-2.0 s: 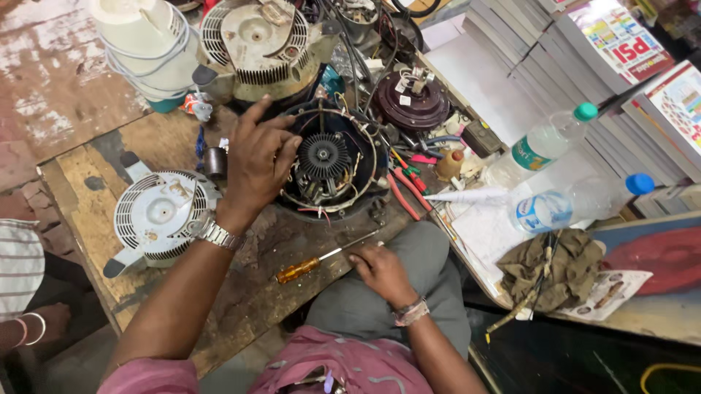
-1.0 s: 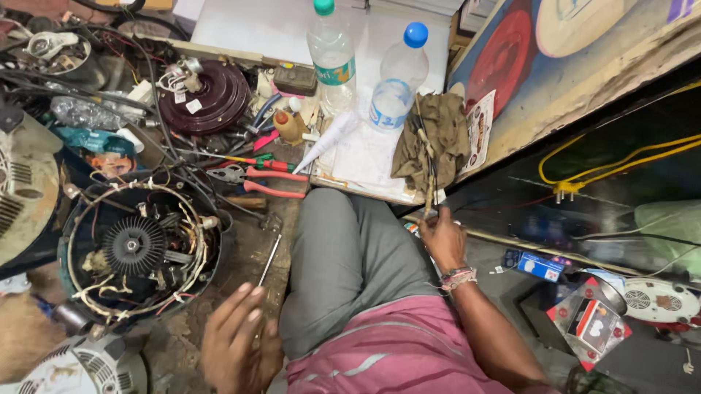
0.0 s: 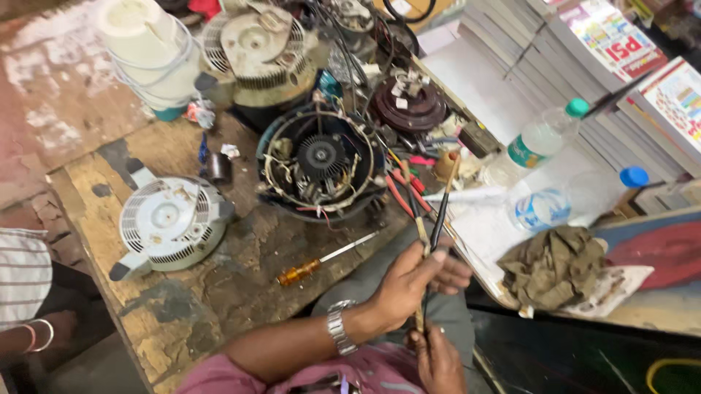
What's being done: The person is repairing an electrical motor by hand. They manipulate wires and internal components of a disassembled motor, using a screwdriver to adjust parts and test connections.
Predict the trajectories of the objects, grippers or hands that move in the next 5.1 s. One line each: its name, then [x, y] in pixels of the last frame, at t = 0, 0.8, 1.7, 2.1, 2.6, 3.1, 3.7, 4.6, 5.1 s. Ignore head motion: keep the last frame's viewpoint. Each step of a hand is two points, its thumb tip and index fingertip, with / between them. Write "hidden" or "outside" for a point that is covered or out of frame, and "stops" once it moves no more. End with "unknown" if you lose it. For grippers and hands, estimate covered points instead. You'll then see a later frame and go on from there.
black test probe lead with long tan tip: [437, 228] [378, 231] [355, 232] [328, 206] [331, 205] [336, 208] [337, 213] [341, 216] [341, 216]
black test probe lead with tan tape: [421, 228] [350, 227] [320, 235] [296, 210] [298, 208] [304, 210] [306, 213] stops
left hand: [437, 254]/[450, 246] [380, 264]/[384, 243] [357, 256]/[371, 249] [332, 230]/[344, 221] [335, 229]/[347, 220] [338, 233]/[349, 223] [339, 237]/[351, 228] [341, 239]/[353, 231] [341, 242]/[353, 233]
right hand: [416, 334]/[420, 322] [474, 292]/[538, 288] [409, 211]/[408, 199] [359, 129]/[369, 118] [367, 117]/[376, 124] [369, 116]/[373, 125] [368, 120]/[375, 122] [367, 140]/[369, 124] [371, 126]/[367, 121]

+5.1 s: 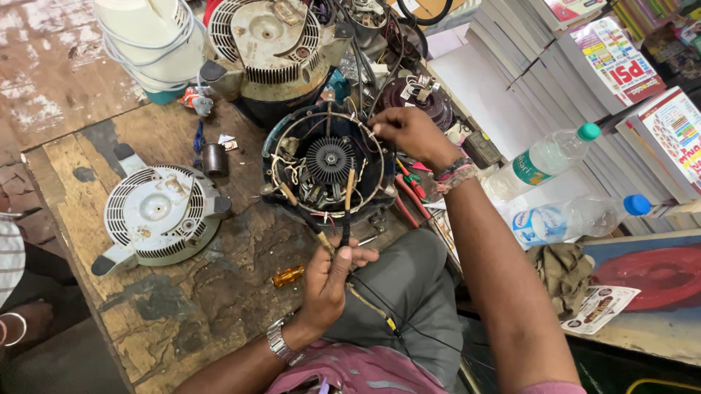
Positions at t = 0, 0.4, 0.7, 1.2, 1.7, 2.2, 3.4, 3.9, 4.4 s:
black test probe lead with long tan tip: [346, 227] [343, 210] [338, 167] [344, 175] [341, 176] [334, 178] [345, 236] hidden hidden
black test probe lead with tan tape: [313, 227] [308, 210] [306, 170] [310, 176] [306, 175] [299, 178] [317, 224] hidden hidden
left hand: [343, 251]/[355, 242] [340, 235]/[350, 227] [335, 195]/[348, 189] [338, 201]/[349, 192] [336, 201]/[346, 195] [332, 202]/[342, 194] [340, 255]/[347, 240] unknown
right hand: [376, 131]/[372, 124] [375, 128]/[364, 122] [373, 128]/[361, 122] [368, 125]/[371, 122] [369, 127]/[369, 129] [414, 101]/[408, 89] outside outside outside

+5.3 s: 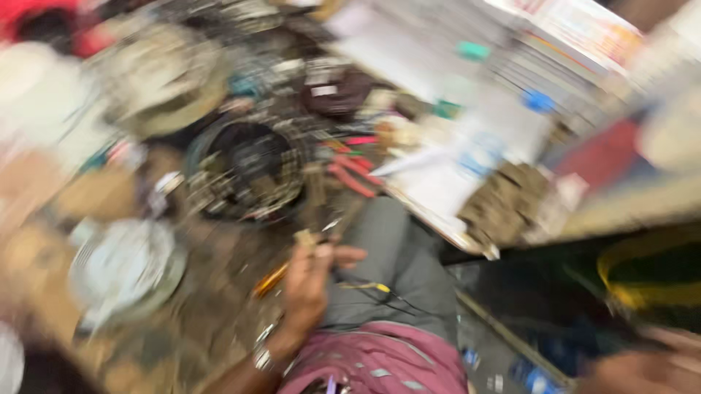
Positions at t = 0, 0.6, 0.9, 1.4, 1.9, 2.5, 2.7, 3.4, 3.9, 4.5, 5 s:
black test probe lead with long tan tip: [318, 224] [351, 229] [360, 232] [365, 227] [424, 136] [352, 88] [338, 108] [319, 119] [319, 120] [332, 136] [333, 138]
black test probe lead with tan tape: [290, 227] [334, 224] [319, 232] [303, 231] [228, 233] [232, 230] [227, 233] [230, 227] stops
left hand: [322, 249]/[343, 249] [340, 255]/[340, 250] [314, 258]/[313, 228] [313, 251]/[304, 232] [250, 242]/[226, 225] [240, 237]/[233, 224] [236, 235]/[227, 222] [240, 225]/[230, 213] stops

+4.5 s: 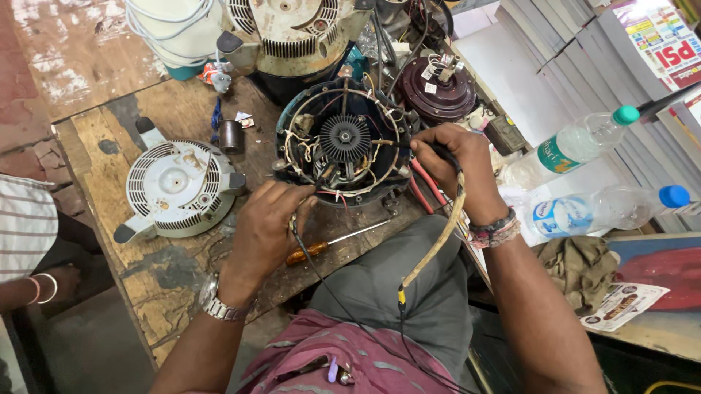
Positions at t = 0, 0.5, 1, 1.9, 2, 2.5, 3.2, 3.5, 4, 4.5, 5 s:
black test probe lead with long tan tip: [436, 148] [437, 151] [436, 150] [424, 137] [425, 137] [436, 150] [441, 160] [484, 195] [453, 249] [490, 243] [517, 231]
black test probe lead with tan tape: [305, 199] [306, 198] [307, 198] [304, 201] [305, 199] [304, 202] [304, 201] [315, 207] [311, 266] [337, 255] [342, 254]
left hand: [313, 202]/[310, 188] [315, 201]/[312, 188] [314, 200]/[312, 187] [313, 202]/[312, 188] [313, 202]/[312, 188] [313, 205]/[312, 190] [316, 209]/[314, 190] [312, 228]/[319, 206] [320, 266]/[323, 250] [332, 271]/[341, 253] [340, 274]/[347, 256]
right hand: [416, 147]/[416, 139] [414, 152]/[416, 144] [414, 151]/[416, 143] [407, 135]/[409, 126] [406, 135]/[408, 126] [413, 147]/[417, 140] [421, 161]/[423, 151] [467, 193]/[474, 180] [439, 252]/[440, 239] [475, 242]/[479, 234] [508, 230]/[514, 224]

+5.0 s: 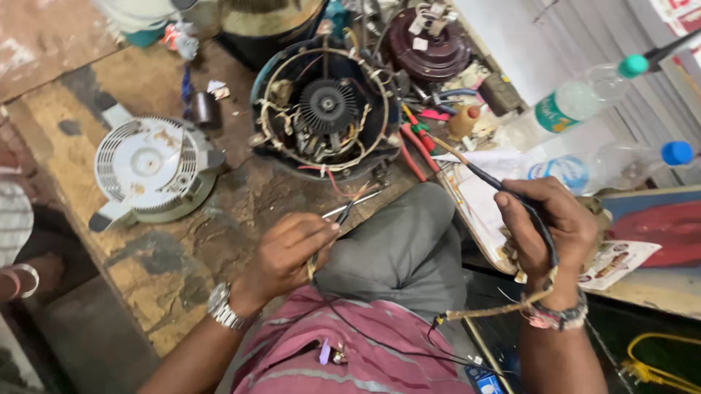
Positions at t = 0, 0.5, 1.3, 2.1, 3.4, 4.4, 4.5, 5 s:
black test probe lead with long tan tip: [512, 195] [491, 165] [502, 156] [434, 150] [312, 91] [500, 139] [515, 170] [599, 198]
black test probe lead with tan tape: [331, 228] [324, 224] [333, 232] [345, 239] [345, 235] [355, 242] [359, 247] [256, 166]
left hand: [330, 248]/[336, 230] [323, 241]/[327, 225] [329, 249]/[335, 234] [340, 253]/[349, 240] [342, 252]/[349, 238] [348, 257]/[360, 242] [346, 262]/[363, 246] [263, 181]/[260, 161]
right hand: [502, 194]/[509, 188] [475, 163]/[479, 152] [490, 147]/[491, 138] [415, 154]/[420, 133] [286, 87]/[288, 74] [480, 142]/[487, 130] [507, 174]/[511, 163] [614, 217]/[605, 208]

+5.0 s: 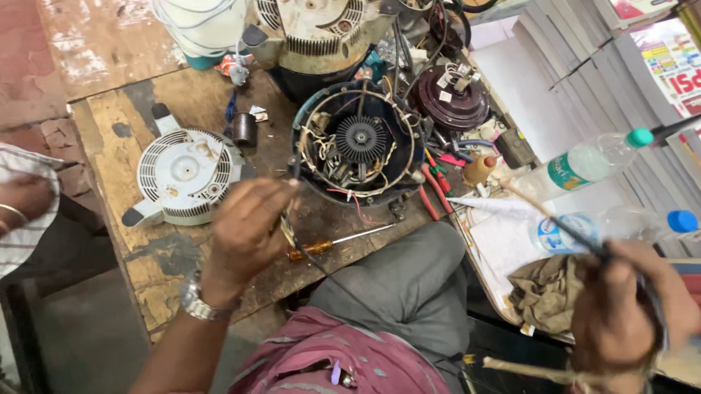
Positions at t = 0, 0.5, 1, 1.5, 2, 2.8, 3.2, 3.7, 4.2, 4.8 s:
black test probe lead with long tan tip: [606, 256] [494, 287] [489, 287] [472, 291] [456, 282] [441, 271] [438, 269] [440, 267] [450, 277] [450, 276]
black test probe lead with tan tape: [292, 186] [323, 210] [319, 179] [316, 207] [317, 188] [318, 194] [319, 191] [320, 192] [320, 194] [314, 190]
left hand: [295, 200]/[297, 182] [321, 228]/[320, 210] [320, 195]/[323, 176] [316, 229]/[316, 209] [319, 205]/[329, 186] [323, 207]/[329, 189] [318, 210]/[329, 189] [313, 213]/[329, 187] [316, 214]/[330, 190] [318, 205]/[322, 188]
right hand: [620, 275]/[611, 266] [495, 294]/[500, 284] [481, 288]/[489, 275] [458, 287]/[466, 274] [444, 281]/[451, 269] [427, 272]/[435, 258] [424, 269]/[430, 255] [425, 268]/[433, 254] [437, 278]/[446, 266] [438, 276]/[447, 265]

